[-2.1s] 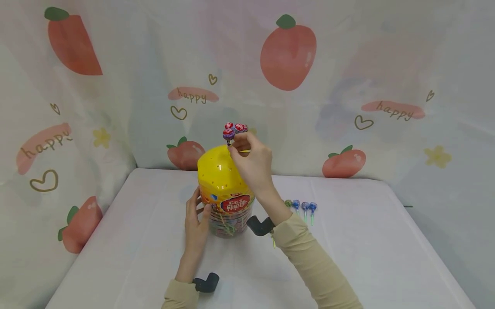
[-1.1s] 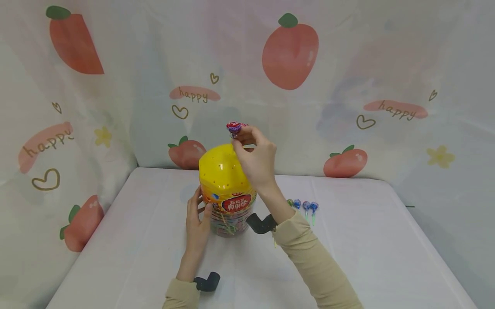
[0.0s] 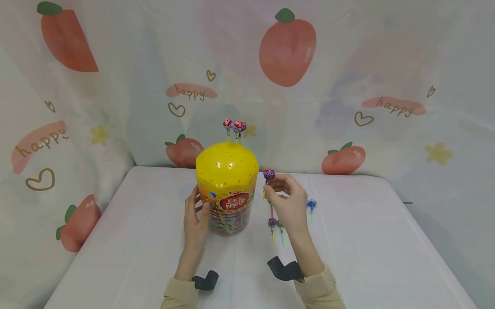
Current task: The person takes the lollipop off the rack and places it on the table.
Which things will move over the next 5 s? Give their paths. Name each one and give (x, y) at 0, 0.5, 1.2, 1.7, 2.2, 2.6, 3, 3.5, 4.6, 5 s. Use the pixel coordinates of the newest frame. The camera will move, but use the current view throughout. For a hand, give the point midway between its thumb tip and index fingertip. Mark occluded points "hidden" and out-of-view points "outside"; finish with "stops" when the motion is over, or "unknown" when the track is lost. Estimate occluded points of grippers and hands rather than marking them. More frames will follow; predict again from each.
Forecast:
purple lollipop with yellow stick: (269, 177) (275, 193) (282, 207) (291, 214) (292, 223) (291, 225) stops
right hand: (275, 183) (281, 198) (290, 214) (297, 220) (300, 228) (301, 230) (300, 231) (304, 228) (296, 200) (291, 186)

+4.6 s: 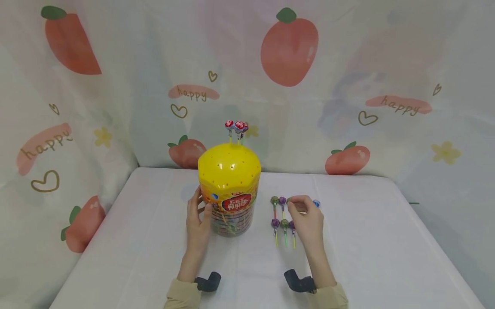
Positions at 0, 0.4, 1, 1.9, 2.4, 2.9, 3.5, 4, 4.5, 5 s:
blue and red lollipop: (239, 128) (239, 128) (239, 128) (239, 128) (239, 128) (238, 128) (240, 126) (248, 133) (264, 145) (280, 161)
right hand: (298, 201) (294, 187) (283, 160) (259, 142) (250, 137) (248, 133) (249, 130) (258, 139) (272, 151) (288, 168)

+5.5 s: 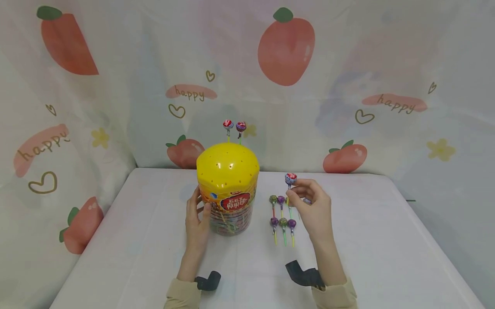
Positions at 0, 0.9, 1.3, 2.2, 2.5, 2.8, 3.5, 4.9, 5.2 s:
blue and red lollipop: (291, 181) (299, 205) (306, 212) (303, 224) stops
right hand: (297, 187) (308, 211) (315, 217) (315, 228) (314, 230) (314, 231) (316, 232) (301, 189) (293, 175)

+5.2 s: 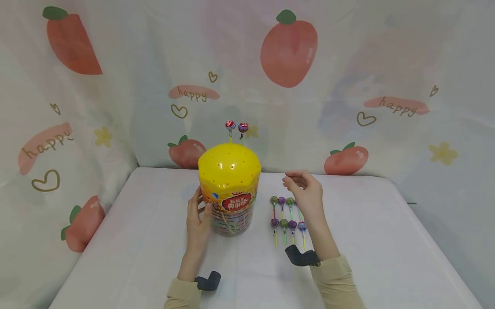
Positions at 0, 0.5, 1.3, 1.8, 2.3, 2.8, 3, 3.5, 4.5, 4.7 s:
purple lollipop with green stick: (243, 130) (243, 130) (243, 130) (243, 130) (242, 130) (244, 127) (246, 125) (257, 126) (284, 156) (288, 166)
right hand: (295, 176) (282, 154) (261, 137) (253, 134) (250, 133) (251, 130) (255, 127) (264, 129) (291, 160) (295, 169)

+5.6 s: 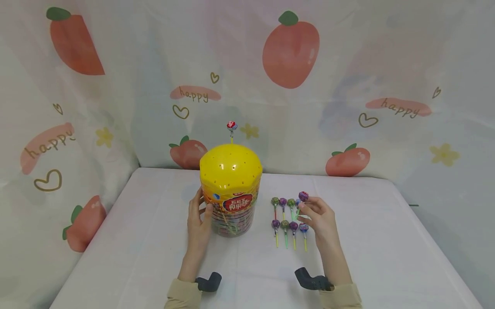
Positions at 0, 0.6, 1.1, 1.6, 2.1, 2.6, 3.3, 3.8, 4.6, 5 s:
purple lollipop with green stick: (303, 198) (307, 210) (311, 218) (313, 225) (314, 227) stops
right hand: (309, 201) (314, 213) (318, 221) (321, 228) (323, 232) (323, 234) (328, 232) (323, 220) (310, 188) (297, 173)

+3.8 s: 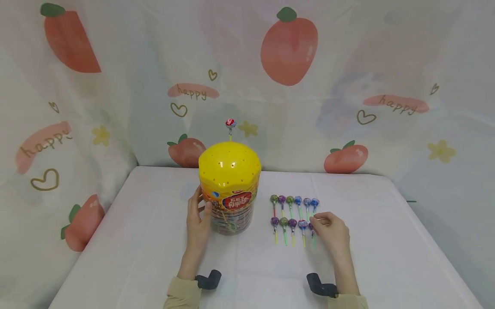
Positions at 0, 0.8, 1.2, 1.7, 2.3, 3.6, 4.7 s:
right hand: (322, 217) (309, 186) (296, 170) (276, 151) (258, 138) (239, 126) (240, 125)

